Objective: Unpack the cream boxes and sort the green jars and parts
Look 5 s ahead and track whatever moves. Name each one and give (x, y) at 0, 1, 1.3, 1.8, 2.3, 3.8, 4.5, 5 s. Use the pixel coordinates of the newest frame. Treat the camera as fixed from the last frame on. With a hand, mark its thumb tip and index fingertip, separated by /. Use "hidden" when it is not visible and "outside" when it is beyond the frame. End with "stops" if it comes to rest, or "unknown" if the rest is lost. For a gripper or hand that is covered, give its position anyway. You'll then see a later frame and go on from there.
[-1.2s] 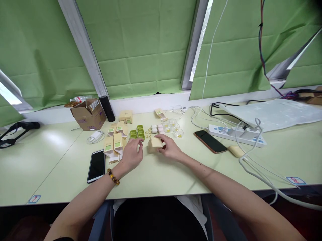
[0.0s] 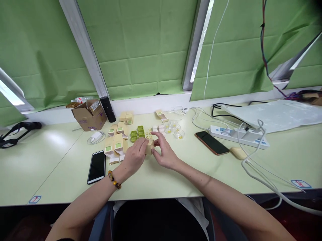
cream carton with green label: (149, 146) (149, 145) (147, 141) (148, 141) (149, 143) (141, 137) (145, 142) (136, 135)
green jar base with pink insert: hidden hidden hidden hidden hidden (164, 143) (159, 152) (161, 149)
left hand: (142, 149)/(150, 140) (142, 150)/(148, 139) (144, 148)/(142, 136) (145, 147)/(145, 137) (142, 148)/(150, 137) (135, 143)/(144, 132) (137, 146)/(150, 137) (137, 140)/(134, 126)
right hand: (153, 150)/(151, 133) (159, 142)/(162, 130) (164, 136)/(168, 127) (161, 140)/(156, 135) (153, 144)/(150, 143) (160, 136)/(158, 137) (150, 146)/(149, 150) (160, 149)/(161, 154)

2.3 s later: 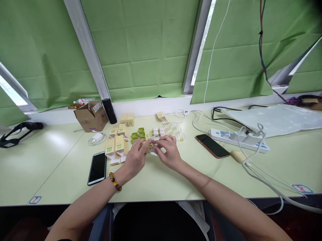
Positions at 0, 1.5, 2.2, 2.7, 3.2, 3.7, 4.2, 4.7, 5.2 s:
cream carton with green label: (150, 145) (143, 139) (146, 144) (137, 137) (140, 138) (140, 138) (139, 137) (140, 139) (142, 139)
green jar base with pink insert: hidden (165, 145) (160, 154) (162, 152) (165, 142) (157, 145) (156, 144) (156, 145) (156, 147)
left hand: (143, 150)/(151, 139) (136, 145)/(145, 134) (137, 148)/(151, 139) (138, 142)/(135, 128) (141, 142)/(135, 129) (142, 143)/(135, 129) (141, 140)/(136, 131) (139, 139)/(139, 133) (136, 138)/(142, 134)
right hand: (154, 146)/(151, 145) (161, 138)/(159, 139) (151, 148)/(150, 151) (160, 151)/(162, 156) (161, 134)/(161, 138) (154, 149)/(152, 142) (154, 148)/(153, 142) (153, 148)/(153, 142) (154, 145)/(153, 138)

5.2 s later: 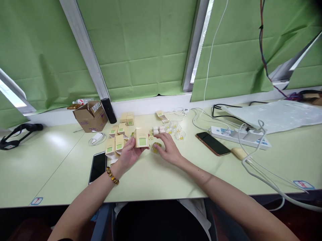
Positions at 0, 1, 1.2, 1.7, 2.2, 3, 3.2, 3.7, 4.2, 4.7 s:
cream carton with green label: (142, 139) (152, 141) (151, 141) (151, 141) (151, 142) (151, 141) (151, 141) (152, 141) (153, 140) (128, 143)
left hand: (136, 138)/(142, 133) (147, 148)/(144, 135) (149, 149)/(144, 136) (149, 149)/(144, 136) (149, 151)/(145, 137) (147, 149)/(148, 140) (148, 149)/(147, 140) (152, 151)/(147, 142) (148, 145)/(148, 143) (140, 144)/(139, 148)
right hand: (155, 144)/(153, 138) (158, 140)/(153, 138) (155, 141)/(153, 139) (153, 143)/(153, 139) (153, 144)/(154, 141) (156, 140)/(155, 139) (155, 141)/(155, 140) (154, 142)/(155, 137) (154, 144)/(152, 143) (160, 141)/(154, 147)

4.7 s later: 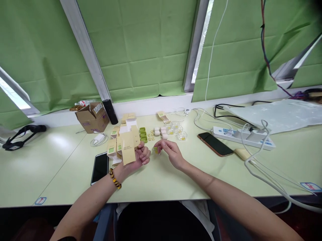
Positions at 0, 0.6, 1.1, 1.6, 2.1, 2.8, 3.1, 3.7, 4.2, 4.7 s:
cream carton with green label: (129, 144) (131, 144) (141, 118) (149, 117) (155, 117) stops
left hand: (141, 145)/(140, 149) (142, 142)/(139, 149) (134, 117)/(134, 125) (148, 114)/(147, 117) (154, 118)/(151, 118) (157, 121)/(155, 119) (154, 120)/(153, 116) (148, 144)/(152, 143) (150, 148)/(151, 146) (150, 147)/(150, 148)
right hand: (162, 142)/(155, 148) (157, 147)/(153, 152) (156, 155)/(154, 160) (155, 157)/(154, 162) (153, 159)/(153, 163) (152, 159)/(152, 164) (160, 147)/(159, 152) (159, 157)/(161, 146) (155, 156)/(155, 148) (153, 155)/(150, 146)

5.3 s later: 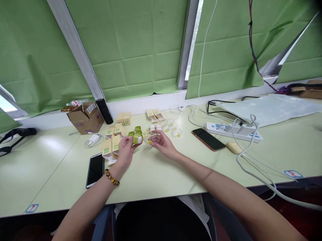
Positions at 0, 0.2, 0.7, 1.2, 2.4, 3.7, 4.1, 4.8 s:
clear jar cover with yellow sticker: (149, 139) (151, 137) (156, 132) (162, 140) (164, 128) (168, 133) stops
right hand: (151, 143)/(152, 133) (153, 140)/(154, 133) (157, 135)/(157, 133) (163, 134)/(158, 138) (166, 127)/(166, 131) (175, 135)/(172, 136) (175, 136)/(172, 136) (162, 137)/(161, 137)

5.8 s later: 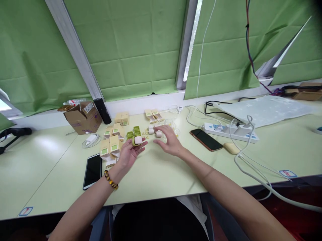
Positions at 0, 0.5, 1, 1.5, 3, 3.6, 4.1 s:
green jar base with pink insert: (137, 141) (145, 146) (149, 143) (149, 146) (148, 147) (146, 145) (145, 143)
left hand: (137, 142)/(138, 138) (148, 147)/(149, 142) (143, 148)/(143, 136) (147, 152)/(152, 141) (147, 150)/(151, 142) (145, 149)/(148, 141) (142, 145)/(142, 140)
right hand: (154, 140)/(153, 130) (147, 152)/(144, 141) (151, 149)/(147, 140) (150, 149)/(144, 144) (150, 148)/(142, 143) (148, 147)/(142, 139) (147, 148)/(144, 138)

